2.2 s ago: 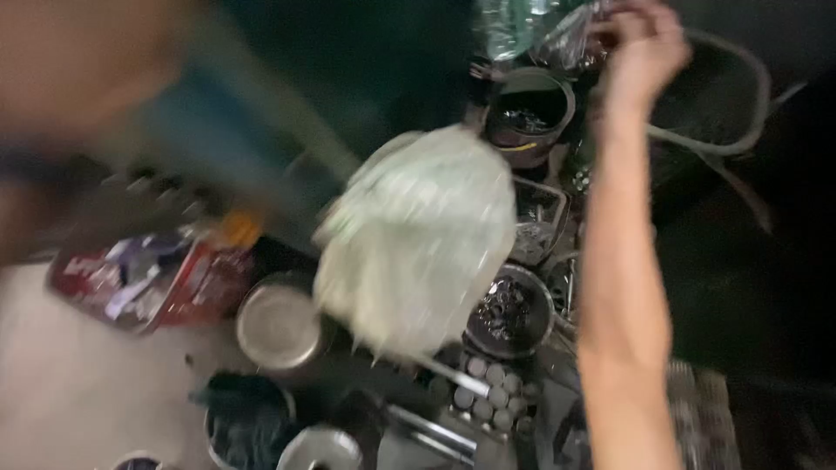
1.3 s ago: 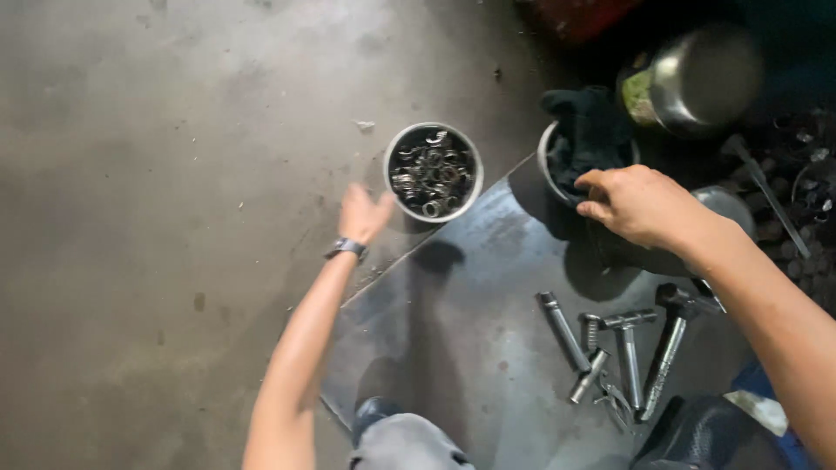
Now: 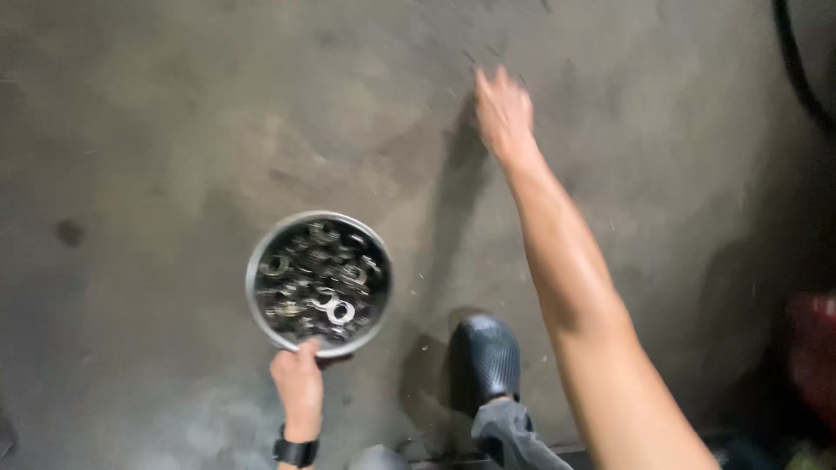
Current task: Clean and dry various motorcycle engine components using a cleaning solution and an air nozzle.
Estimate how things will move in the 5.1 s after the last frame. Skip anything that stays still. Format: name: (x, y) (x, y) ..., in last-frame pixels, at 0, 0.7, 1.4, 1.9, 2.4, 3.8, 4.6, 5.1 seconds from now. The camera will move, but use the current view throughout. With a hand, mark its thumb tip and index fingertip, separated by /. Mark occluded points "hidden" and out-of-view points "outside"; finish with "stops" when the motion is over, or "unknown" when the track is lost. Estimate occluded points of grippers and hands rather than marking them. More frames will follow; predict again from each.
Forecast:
small steel bowl: (320, 283) outside outside hidden hidden hidden hidden hidden
bunch of metal rings and small engine parts: (320, 286) outside outside outside outside hidden hidden hidden
left hand: (309, 331)/(313, 344) outside outside outside outside unknown
right hand: (492, 100)/(494, 80) outside outside outside outside unknown

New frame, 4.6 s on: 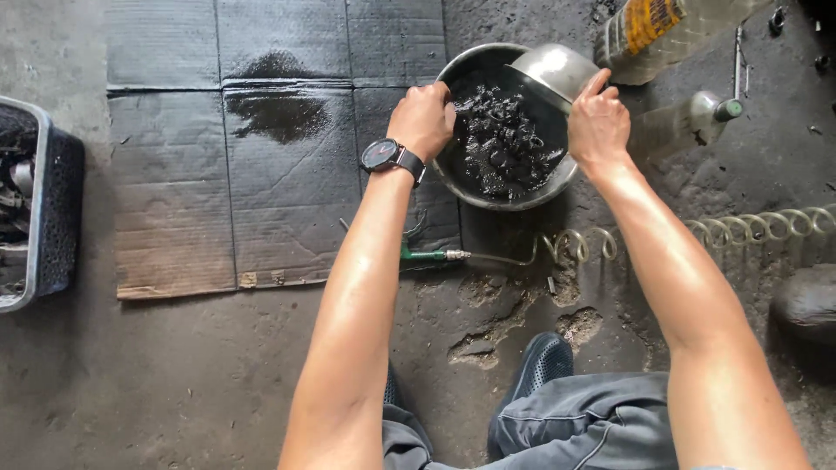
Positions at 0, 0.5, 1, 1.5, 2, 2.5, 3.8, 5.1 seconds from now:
small steel bowl: (559, 74) (499, 59) (225, 323) (205, 317) stops
bunch of metal rings and small engine parts: (502, 138) (502, 138) (502, 138) (502, 138) (502, 138) (440, 181) (455, 201) (445, 208)
left hand: (450, 104)/(445, 101) (524, 54)/(517, 41) (664, 90)/(662, 90) (467, 117)/(467, 110) (446, 230)/(459, 172) (429, 221)/(436, 190) (456, 192)/(446, 154) (442, 217)/(419, 197)
right hand: (588, 123)/(612, 71) (592, 96)/(618, 80) (321, 296)/(318, 294) (447, 306)/(466, 293) (475, 234)/(466, 187) (466, 199)/(461, 183) (473, 216)/(497, 175) (456, 231)/(480, 210)

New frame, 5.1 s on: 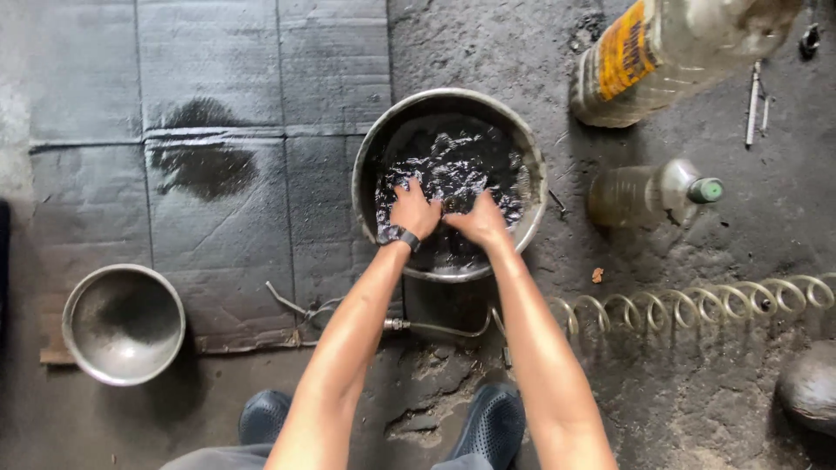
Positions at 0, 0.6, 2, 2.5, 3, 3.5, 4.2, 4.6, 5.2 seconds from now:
bunch of metal rings and small engine parts: (447, 189) (456, 184) (442, 205) (448, 180) (452, 174) (437, 171) (455, 188) (455, 192) (435, 185)
left hand: (436, 201)/(413, 180) (436, 200)/(444, 186) (420, 196)/(404, 176) (439, 188)/(435, 181) (422, 176)/(404, 153) (439, 182)/(433, 166) (437, 178)/(443, 162) (457, 188)/(462, 168) (412, 172)/(414, 154)
right hand: (450, 217)/(481, 194) (481, 193)/(473, 173) (459, 236)/(484, 182) (461, 194)/(454, 177) (486, 181)/(489, 157) (444, 194)/(438, 168) (468, 200)/(465, 170) (456, 190)/(457, 166) (456, 199)/(462, 174)

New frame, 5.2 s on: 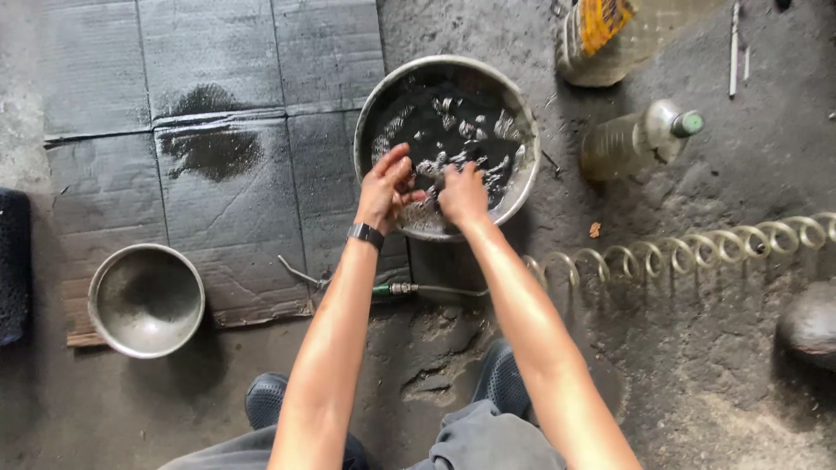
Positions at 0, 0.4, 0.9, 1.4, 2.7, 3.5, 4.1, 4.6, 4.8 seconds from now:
bunch of metal rings and small engine parts: (428, 176) (423, 178) (425, 174) (418, 177) (414, 165) (413, 166) (414, 165) (404, 172) (411, 169)
left hand: (406, 162)/(407, 146) (412, 164)/(420, 155) (405, 153)/(436, 151) (396, 153)/(428, 157) (366, 148)/(416, 146) (380, 151)/(425, 148) (378, 148)/(425, 146) (417, 169)/(418, 159) (413, 162)/(424, 154)
right hand: (448, 191)/(453, 167) (457, 181)/(455, 172) (473, 145)/(460, 150) (467, 180)/(471, 169) (459, 196)/(456, 195) (449, 185)/(438, 170) (445, 160)/(448, 153) (469, 196)/(462, 184) (479, 183)/(472, 175)

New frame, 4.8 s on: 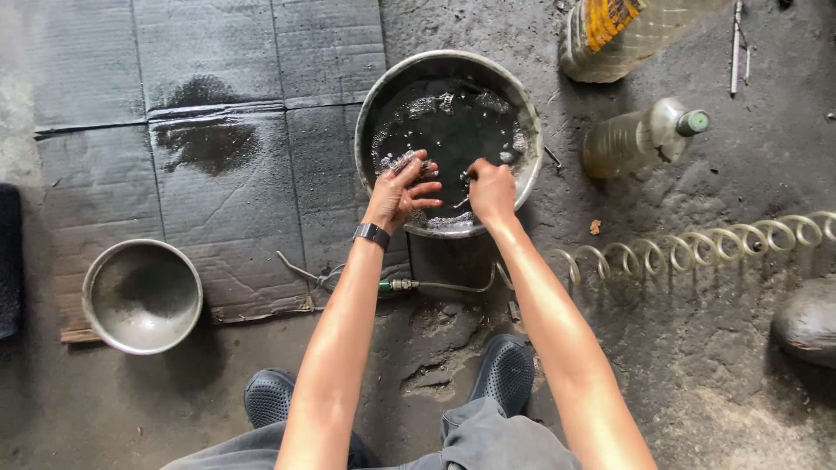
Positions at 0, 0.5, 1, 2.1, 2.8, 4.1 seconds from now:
bunch of metal rings and small engine parts: (411, 167) (423, 170) (402, 154) (423, 164) (411, 169) (431, 158)
left hand: (413, 160)/(424, 153) (412, 155)/(432, 160) (376, 145)/(407, 134) (428, 163)/(426, 148) (434, 172)/(424, 160) (392, 144)/(427, 128)
right hand: (479, 181)/(472, 173) (451, 148)/(449, 139) (453, 197)/(449, 185) (456, 178)/(460, 169) (456, 174)/(457, 171) (455, 199)/(447, 188)

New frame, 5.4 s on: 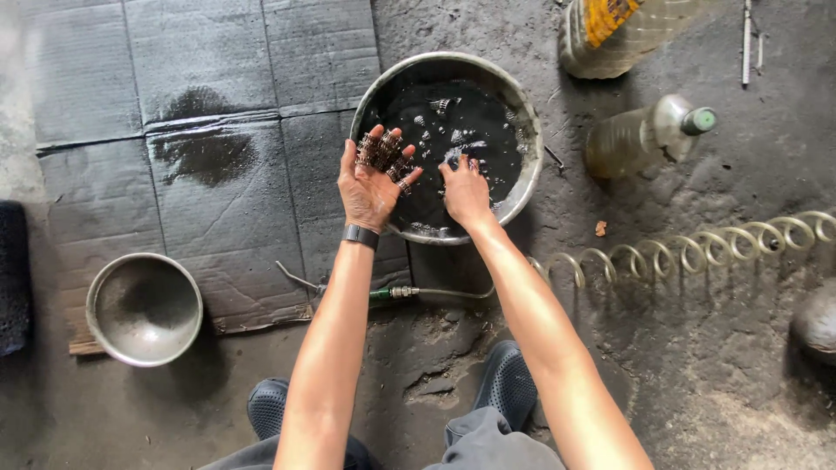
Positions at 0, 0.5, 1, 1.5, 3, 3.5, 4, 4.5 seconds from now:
bunch of metal rings and small engine parts: (387, 157) (396, 155) (403, 158) (405, 171) (411, 166) (429, 167) (433, 163) (414, 58)
left hand: (346, 142)/(379, 128) (358, 140)/(391, 129) (367, 140)/(400, 131) (378, 147)/(401, 140) (428, 159)/(426, 150) (447, 164)/(450, 147) (454, 170)/(451, 144) (430, 50)/(432, 53)
right hand: (447, 191)/(441, 166) (447, 161)/(450, 157) (432, 180)/(434, 171) (463, 194)/(456, 184) (454, 156)/(458, 142) (441, 170)/(434, 166) (446, 174)/(444, 171) (476, 153)/(468, 155)

